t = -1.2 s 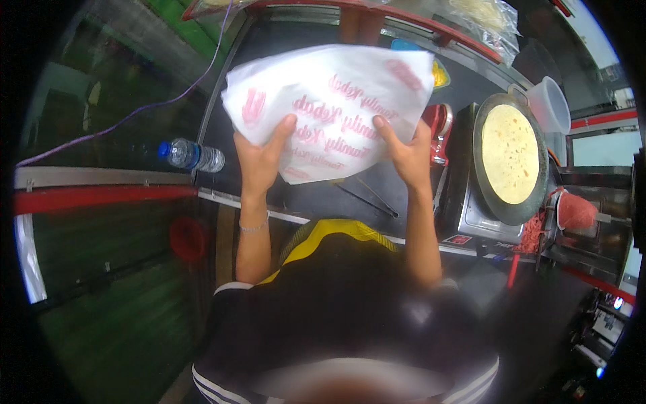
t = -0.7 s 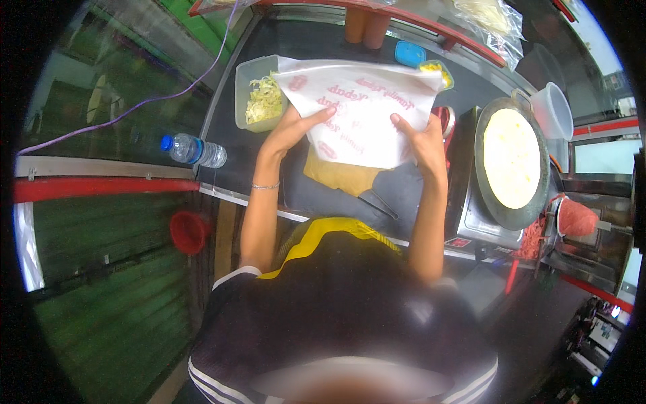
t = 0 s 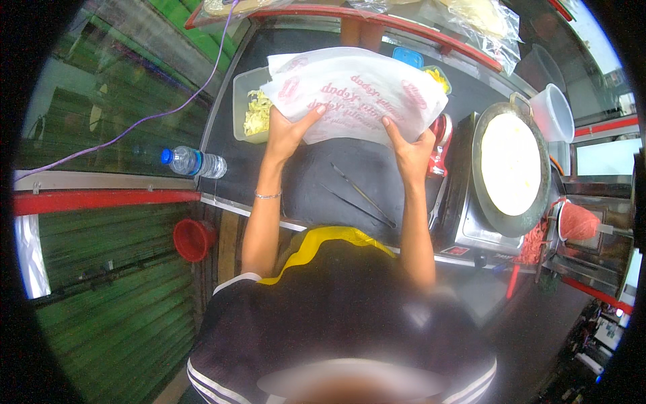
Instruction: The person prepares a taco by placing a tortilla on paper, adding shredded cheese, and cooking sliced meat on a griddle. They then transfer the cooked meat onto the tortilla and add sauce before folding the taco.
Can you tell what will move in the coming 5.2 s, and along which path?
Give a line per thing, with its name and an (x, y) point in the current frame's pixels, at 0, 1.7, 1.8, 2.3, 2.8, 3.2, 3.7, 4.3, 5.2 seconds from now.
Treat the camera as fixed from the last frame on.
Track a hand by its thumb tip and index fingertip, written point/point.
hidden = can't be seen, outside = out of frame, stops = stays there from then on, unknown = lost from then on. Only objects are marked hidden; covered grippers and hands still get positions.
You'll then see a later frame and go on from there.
white printed wrapping papers: (353, 96) (364, 170) (363, 170) (365, 176) stops
metal tongs: (360, 198) (384, 216) (384, 217) (397, 213) (553, 247) (561, 252) (553, 211) (564, 219) (505, 195)
round tortilla: (511, 164) (511, 164) (511, 164) (511, 164) (511, 164) (511, 164) (507, 164) (502, 182) (470, 121)
left hand: (324, 108)/(310, 84) (342, 118)/(335, 102) (342, 120)/(337, 104) (342, 120)/(338, 114) (310, 95)/(307, 96) (288, 87)/(289, 99) (292, 95)/(288, 102) (293, 94)/(288, 100) (331, 126)/(316, 111)
right hand: (383, 122)/(391, 112) (377, 219)/(380, 217) (377, 219)/(381, 216) (379, 230)/(386, 216) (524, 263)/(538, 251) (545, 265)/(550, 259) (544, 223)/(537, 222) (565, 242)/(560, 232) (507, 212)/(511, 194)

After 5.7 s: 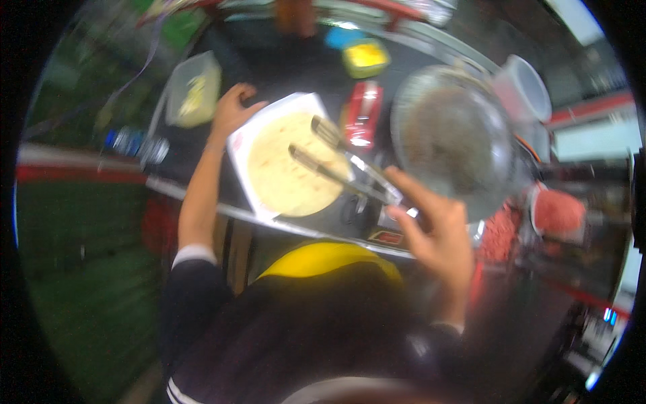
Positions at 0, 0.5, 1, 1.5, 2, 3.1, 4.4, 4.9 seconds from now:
metal tongs: (351, 170) (534, 94) (521, 96) (551, 91) (601, 112) (527, 92) (560, 112) (559, 96)
bunch of red meat strips: (511, 102) (511, 102) (508, 99) (540, 87) (574, 80) (456, 164) stops
left hand: (262, 103)/(250, 94) (243, 99)/(240, 101) (239, 99)/(237, 101) (241, 96)/(238, 99) (242, 95)/(240, 97) (239, 96)/(237, 99) stops
right hand: (393, 206)/(398, 170) (539, 92)/(543, 97) (525, 97)/(525, 100) (562, 93)/(564, 96) (614, 141)/(612, 133) (517, 89)/(518, 93) (581, 126)/(583, 120) (520, 93)/(523, 92)

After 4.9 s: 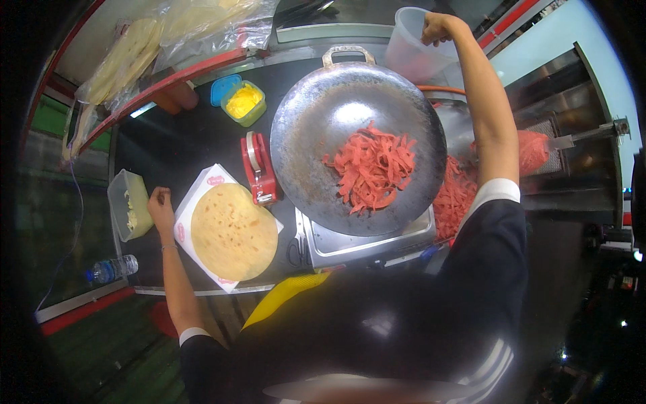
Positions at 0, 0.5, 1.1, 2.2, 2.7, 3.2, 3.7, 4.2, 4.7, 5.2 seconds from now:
metal tongs: (459, 27) (454, 13) (417, 179) (468, 162) (469, 180) (464, 193) (476, 185) (476, 185) hidden hidden
bunch of red meat strips: (372, 168) (372, 168) (370, 164) (358, 144) stops
left hand: (166, 189)/(166, 192) (165, 187)/(165, 189) (167, 182)/(166, 185) (192, 225)/(191, 224) (200, 226)/(199, 223) (198, 228)/(198, 226) (179, 232)/(189, 234) (147, 252)/(167, 260) (154, 249)/(166, 239) (145, 193)/(164, 194)
right hand: (425, 43)/(429, 40) (478, 15)/(477, 9) (452, 201)/(452, 170) (474, 211)/(484, 188) (464, 221)/(475, 208) (459, 227)/(471, 217) (471, 224)/(481, 215) (478, 210)/(491, 204) (470, 202)/(475, 200) (502, 221)/(515, 206)

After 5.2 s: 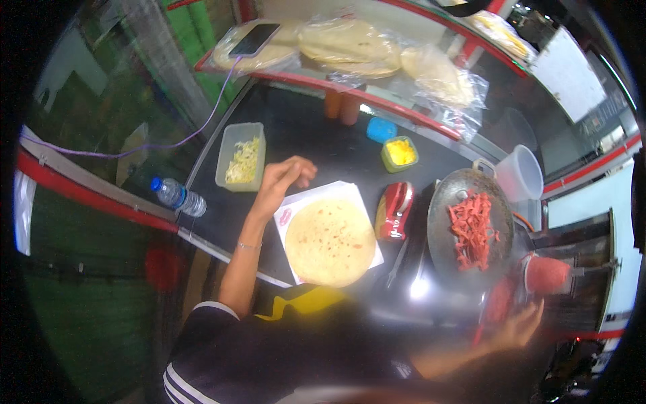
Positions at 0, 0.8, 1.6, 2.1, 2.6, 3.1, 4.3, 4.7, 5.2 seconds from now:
handful of shredded lettuce: (243, 162) (243, 162) (243, 162) (243, 162) (243, 162) (249, 158) (337, 217) (333, 236) (331, 233)
left hand: (302, 166)/(313, 178) (437, 54)/(433, 46) (337, 130)/(384, 108) (354, 149)/(401, 135) (347, 140)/(401, 130) (256, 138)/(253, 131) (341, 212)/(337, 211) (329, 249)/(340, 229) (322, 242)/(322, 221)
right hand: (531, 307)/(540, 301) (420, 280)/(427, 267) (376, 220)/(382, 217) (375, 240)/(374, 233) (354, 258)/(349, 253) (364, 284)/(360, 273) stops

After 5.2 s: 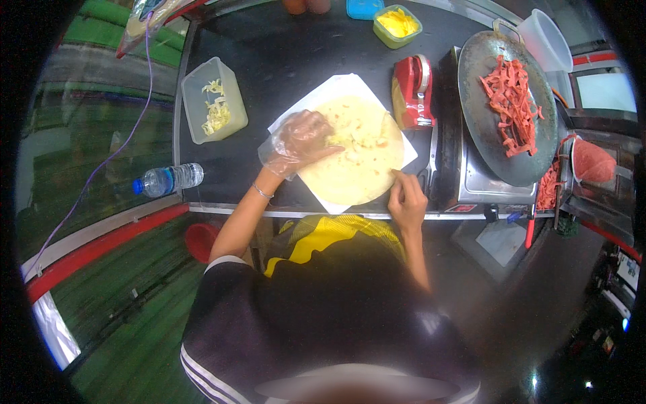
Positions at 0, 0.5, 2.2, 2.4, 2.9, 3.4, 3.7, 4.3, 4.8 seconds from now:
white printed wrapping papers: (341, 143) (341, 143) (344, 142) (344, 142) (317, 147) stops
round tortilla: (350, 150) (350, 150) (344, 149) (344, 149) (324, 155) (335, 146) stops
handful of shredded lettuce: (346, 138) (352, 138) (341, 136) (343, 137) (322, 144) (325, 134) stops
left hand: (339, 151)/(331, 128) (360, 163)/(364, 132) (293, 121)/(288, 127) (291, 118)/(291, 121) (265, 148)/(268, 148) (255, 150)/(258, 150) (241, 147)/(231, 142) (267, 156)/(263, 155) (287, 166)/(272, 162)
right hand: (397, 184)/(395, 172) (397, 184)/(395, 173) (408, 173)/(416, 155) (411, 164)/(421, 147) (384, 143)/(394, 141) (394, 133)/(397, 128) (392, 137)/(398, 127) (391, 139)/(397, 129) (389, 142)/(396, 130)

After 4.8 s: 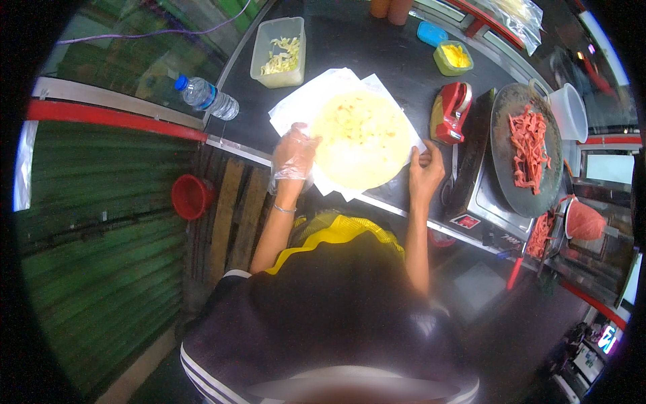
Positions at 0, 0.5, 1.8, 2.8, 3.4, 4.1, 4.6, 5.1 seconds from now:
white printed wrapping papers: (347, 133) (344, 132) (328, 132) stops
metal tongs: hidden hidden (537, 207) (541, 148) (545, 172) (542, 160) stops
round tortilla: (361, 139) (353, 138) (327, 139) stops
bunch of red meat strips: (528, 146) hidden (518, 144) (516, 134) (518, 140) stops
handful of shredded lettuce: (357, 124) (349, 123) (318, 125) stops
left hand: (318, 137)/(304, 129) (301, 132)/(296, 134) (250, 93)/(245, 99) stops
right hand: (415, 150)/(424, 142) (414, 149)/(423, 142) (541, 237)/(552, 220) (546, 176)/(553, 161) (543, 195)/(551, 176) (544, 186)/(551, 171) (541, 187)/(550, 171) (547, 181)/(554, 169)

